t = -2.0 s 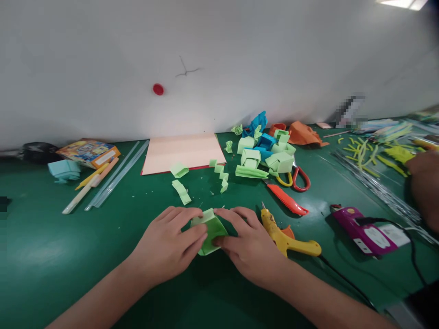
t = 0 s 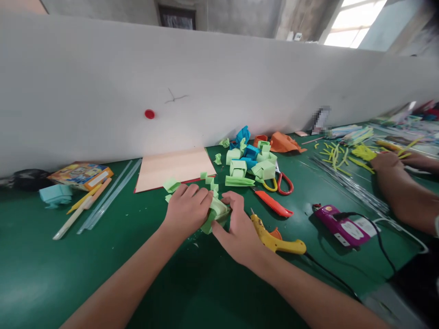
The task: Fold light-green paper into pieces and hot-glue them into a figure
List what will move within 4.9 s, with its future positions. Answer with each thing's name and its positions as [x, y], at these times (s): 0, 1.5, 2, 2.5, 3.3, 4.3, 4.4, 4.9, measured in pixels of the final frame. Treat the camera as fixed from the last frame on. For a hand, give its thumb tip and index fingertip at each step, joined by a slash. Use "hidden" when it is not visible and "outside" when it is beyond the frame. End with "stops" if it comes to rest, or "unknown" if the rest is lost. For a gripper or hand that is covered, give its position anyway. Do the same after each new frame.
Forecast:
light-green open paper box: [216, 214] [216, 212] [215, 221] [204, 237] [209, 234] [209, 240] [210, 241] [217, 245]
left hand: [205, 200]/[211, 195] [200, 210]/[205, 211] [200, 211]/[195, 222] [192, 221]/[188, 232] [202, 224]/[197, 225] [202, 222]/[199, 231] [205, 223]/[201, 230] [207, 228]/[205, 237]
right hand: [216, 221]/[222, 197] [224, 220]/[229, 194] [218, 230]/[233, 245] [220, 229]/[220, 237] [221, 233]/[225, 236] [220, 228]/[217, 219] [218, 233]/[214, 221] [224, 227]/[223, 234]

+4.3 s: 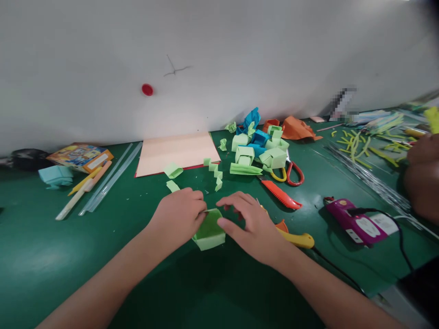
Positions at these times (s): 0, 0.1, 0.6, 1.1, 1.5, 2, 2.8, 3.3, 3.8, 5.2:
light-green open paper box: [209, 229] [211, 231] [218, 235] [217, 230] [222, 237] [223, 238] [220, 240] [220, 234] [220, 235] [225, 230]
left hand: [203, 210]/[199, 219] [205, 212]/[201, 219] [208, 217]/[206, 226] [199, 214]/[200, 226] [209, 219]/[211, 224] [211, 221]/[210, 227] [204, 222]/[205, 233] [217, 207]/[219, 197] [212, 220]/[211, 221] [210, 217]/[211, 214]
right hand: [222, 218]/[218, 209] [220, 223]/[215, 211] [226, 217]/[225, 224] [227, 217]/[225, 222] [230, 219]/[226, 224] [227, 218]/[223, 226] [225, 220]/[222, 223] [224, 216]/[227, 221] [232, 217]/[227, 222] [219, 214]/[221, 216]

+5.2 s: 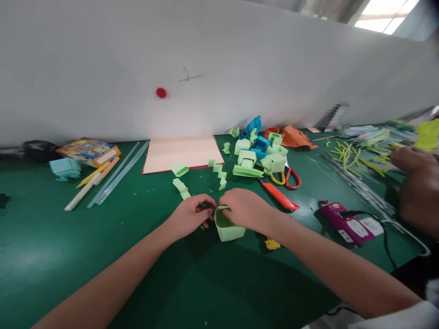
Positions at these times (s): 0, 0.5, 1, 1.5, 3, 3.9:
light-green open paper box: [229, 225] [226, 226] [231, 225] [229, 227] [203, 197] [213, 218]
left hand: [217, 212]/[217, 210] [217, 216]/[215, 210] [218, 210]/[219, 212] [218, 210]/[218, 213] [206, 191]/[201, 176] [202, 203]/[223, 193]
right hand: [224, 210]/[225, 213] [224, 211]/[222, 213] [226, 208]/[226, 216] [226, 208]/[224, 216] [221, 208]/[216, 180] [220, 216]/[213, 194]

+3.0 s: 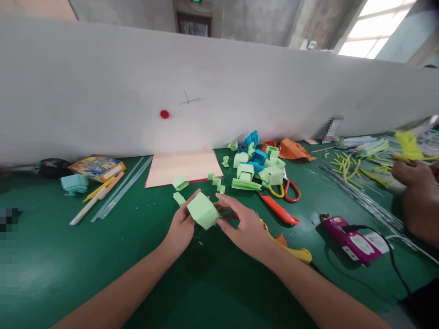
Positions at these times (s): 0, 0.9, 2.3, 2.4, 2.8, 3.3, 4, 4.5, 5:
light-green open paper box: [202, 211] [211, 232] [214, 240] [212, 243] [212, 250] [213, 250] [213, 249] [215, 237] [216, 229]
left hand: [205, 205]/[201, 190] [200, 217]/[219, 208] [202, 220]/[217, 215] [200, 221]/[218, 216] [204, 225]/[218, 224] [206, 224]/[219, 224] [202, 222]/[223, 221] [207, 215]/[217, 214] [198, 216]/[202, 219]
right hand: [220, 223]/[215, 194] [217, 231]/[211, 208] [219, 234]/[208, 217] [218, 238]/[207, 218] [217, 243]/[207, 223] [217, 244]/[207, 224] [218, 245]/[206, 220] [225, 232]/[210, 215] [227, 224]/[210, 211]

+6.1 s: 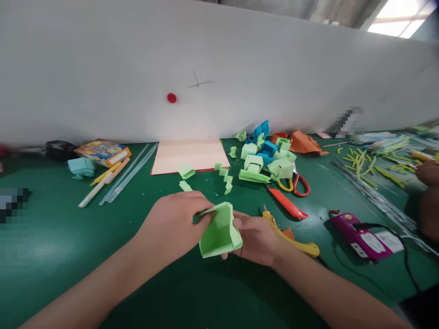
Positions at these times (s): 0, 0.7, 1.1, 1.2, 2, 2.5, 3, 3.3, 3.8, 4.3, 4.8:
light-green open paper box: [220, 230] [214, 241] [215, 245] [215, 247] [171, 224] [176, 221] [181, 217] [188, 220] [185, 220] [190, 215] [190, 215]
light-green zigzag paper strip: [226, 177] [226, 177] [226, 177] [226, 177] [226, 177] [226, 177] [226, 177] [226, 177] [226, 177] [242, 211] [268, 211]
yellow hot glue gun: [287, 239] [287, 239] [287, 239] [287, 239] [287, 239] [275, 236] [281, 236] [276, 225] stops
left hand: [210, 210]/[213, 217] [209, 218]/[211, 230] [209, 218]/[210, 233] [213, 217]/[217, 226] [174, 202]/[174, 209] unknown
right hand: [233, 223]/[217, 218] [227, 231]/[214, 230] [228, 235]/[213, 233] [228, 235]/[212, 232] [234, 234]/[223, 228] [278, 229]/[267, 221] [295, 241]/[282, 215] [286, 229]/[275, 207] [239, 183]/[225, 184] [244, 201]/[246, 206] [279, 186]/[276, 187]

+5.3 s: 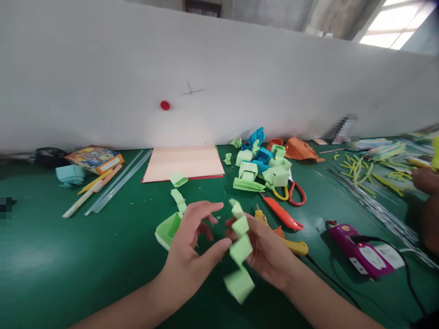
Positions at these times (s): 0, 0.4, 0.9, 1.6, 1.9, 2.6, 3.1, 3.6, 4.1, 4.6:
light-green zigzag paper strip: [239, 249] [237, 273] [235, 271] [218, 260] [214, 255] [215, 262] [216, 265] stops
yellow hot glue gun: [279, 239] [279, 239] [279, 239] [268, 225] [276, 202] [274, 251] stops
left hand: [224, 236]/[222, 211] [210, 259]/[246, 270] [229, 263]/[235, 263] [219, 246]/[231, 248] [225, 251]/[229, 248] [219, 248]/[227, 245] [222, 249]/[229, 247] stops
right hand: [237, 214]/[234, 219] [225, 229]/[222, 233] [276, 220]/[267, 213] [283, 237]/[273, 216] [271, 218]/[261, 218] [282, 276]/[259, 269] [274, 274]/[261, 271] [275, 272]/[264, 271] [276, 272]/[268, 274] [276, 275]/[273, 276]

